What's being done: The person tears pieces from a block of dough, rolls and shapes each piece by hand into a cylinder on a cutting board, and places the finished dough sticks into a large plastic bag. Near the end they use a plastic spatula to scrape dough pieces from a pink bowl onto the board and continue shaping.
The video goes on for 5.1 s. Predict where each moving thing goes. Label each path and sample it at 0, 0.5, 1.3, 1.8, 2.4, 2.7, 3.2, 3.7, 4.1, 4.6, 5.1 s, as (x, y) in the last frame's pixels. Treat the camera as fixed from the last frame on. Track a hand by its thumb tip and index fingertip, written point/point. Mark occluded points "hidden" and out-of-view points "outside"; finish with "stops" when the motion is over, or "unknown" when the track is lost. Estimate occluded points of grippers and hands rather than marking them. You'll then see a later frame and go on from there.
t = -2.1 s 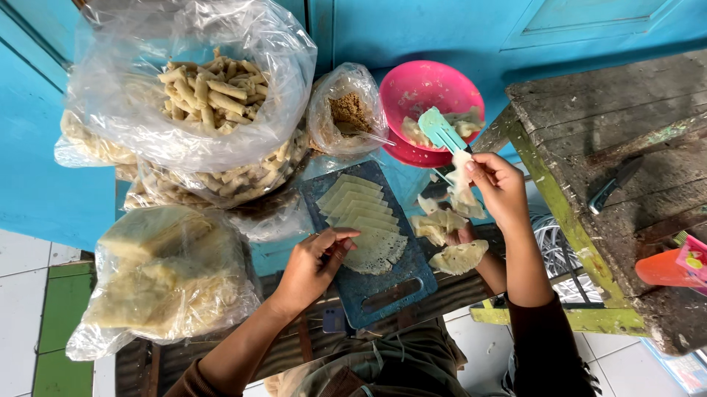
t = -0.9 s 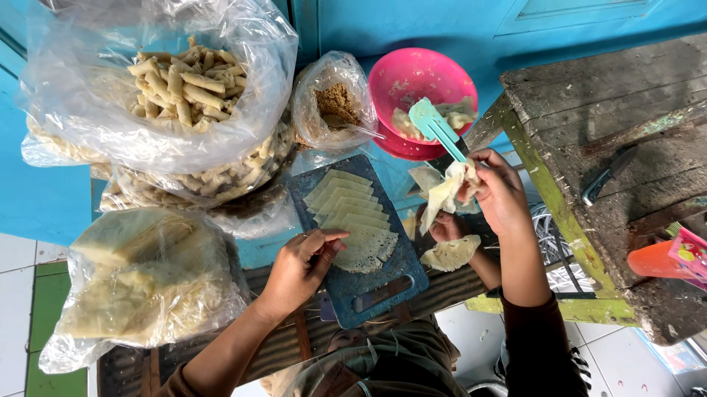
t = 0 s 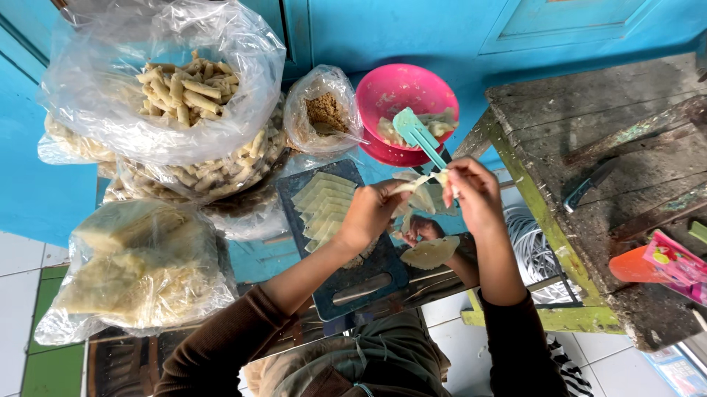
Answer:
teal plastic spatula: (419, 135) (419, 135) (419, 135) (419, 135) (419, 135) (419, 135) (419, 135) (419, 135) (419, 135) (423, 134) (442, 128)
thin triangular dough wrapper: (413, 190) (405, 182) (402, 178) (359, 194) (346, 248) (353, 248) (352, 261) (350, 254) stops
torn dough wrapper scraps: (444, 182) (484, 170) (422, 196) (428, 202) stops
left hand: (405, 197)/(410, 186) (385, 170)/(395, 172) (402, 177)/(402, 176) (367, 197)/(370, 191) (341, 244)/(332, 230) (347, 251)/(348, 230) (349, 255)/(354, 223) (341, 253)/(339, 224) (324, 237)/(318, 214) (316, 235)/(314, 222) (380, 172)/(387, 174)
right hand: (451, 174)/(446, 173) (502, 154)/(493, 152) (418, 188)/(417, 184) (424, 194)/(427, 174) (354, 251)/(358, 239) (359, 265)/(365, 244) (366, 259)/(366, 245) (355, 250)/(359, 235) (388, 209)/(395, 195) (435, 165)/(443, 145) (463, 154)/(470, 133)

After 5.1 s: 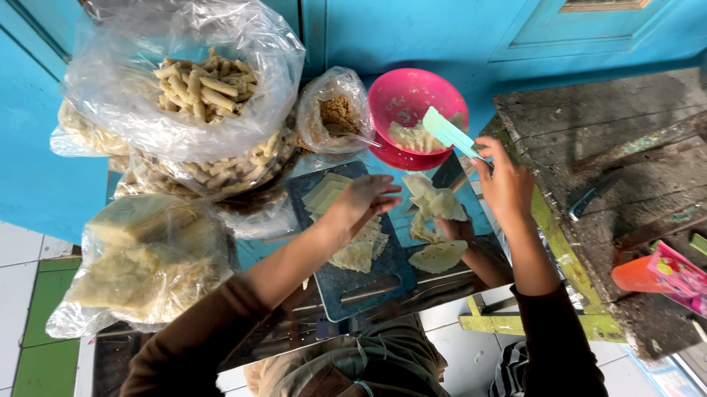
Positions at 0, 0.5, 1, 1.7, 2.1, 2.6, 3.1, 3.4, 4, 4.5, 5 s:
teal plastic spatula: (452, 133) (445, 129) (447, 134) (441, 138) (377, 191) (350, 217) (353, 222) (359, 208) (354, 218) (364, 205) (362, 194)
left hand: (390, 175)/(397, 177) (412, 148)/(420, 152) (409, 139)/(423, 142) (385, 123)/(411, 151) (346, 247)/(341, 222) (354, 271)/(347, 251) stops
right hand: (472, 159)/(480, 140) (454, 150)/(458, 140) (465, 158)/(467, 148) (459, 166)/(460, 155) (411, 213)/(407, 200) (385, 227)/(379, 216) (392, 223)/(386, 215) (398, 210)/(396, 206) (395, 220)/(391, 214) (390, 206)/(390, 196) (384, 201)/(394, 194)

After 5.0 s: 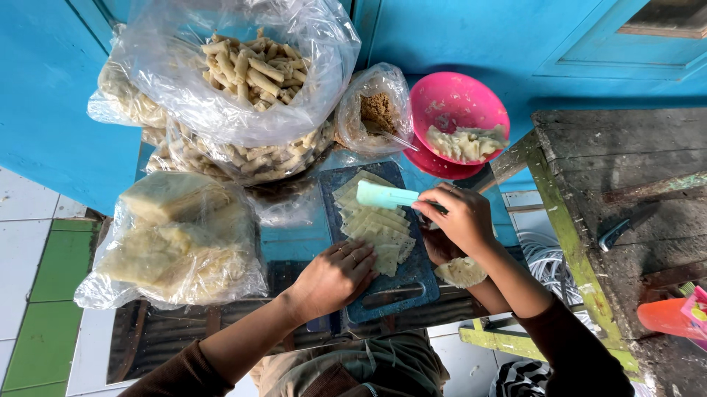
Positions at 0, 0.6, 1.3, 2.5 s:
teal plastic spatula: (392, 196) (396, 194) (385, 182) (382, 185)
left hand: (372, 274)/(373, 255) (372, 273)/(374, 253) (357, 248)/(357, 228) (352, 228)/(350, 209)
right hand: (414, 206)/(425, 201) (421, 203)/(428, 197) (407, 190)/(416, 184) (401, 189)/(410, 187)

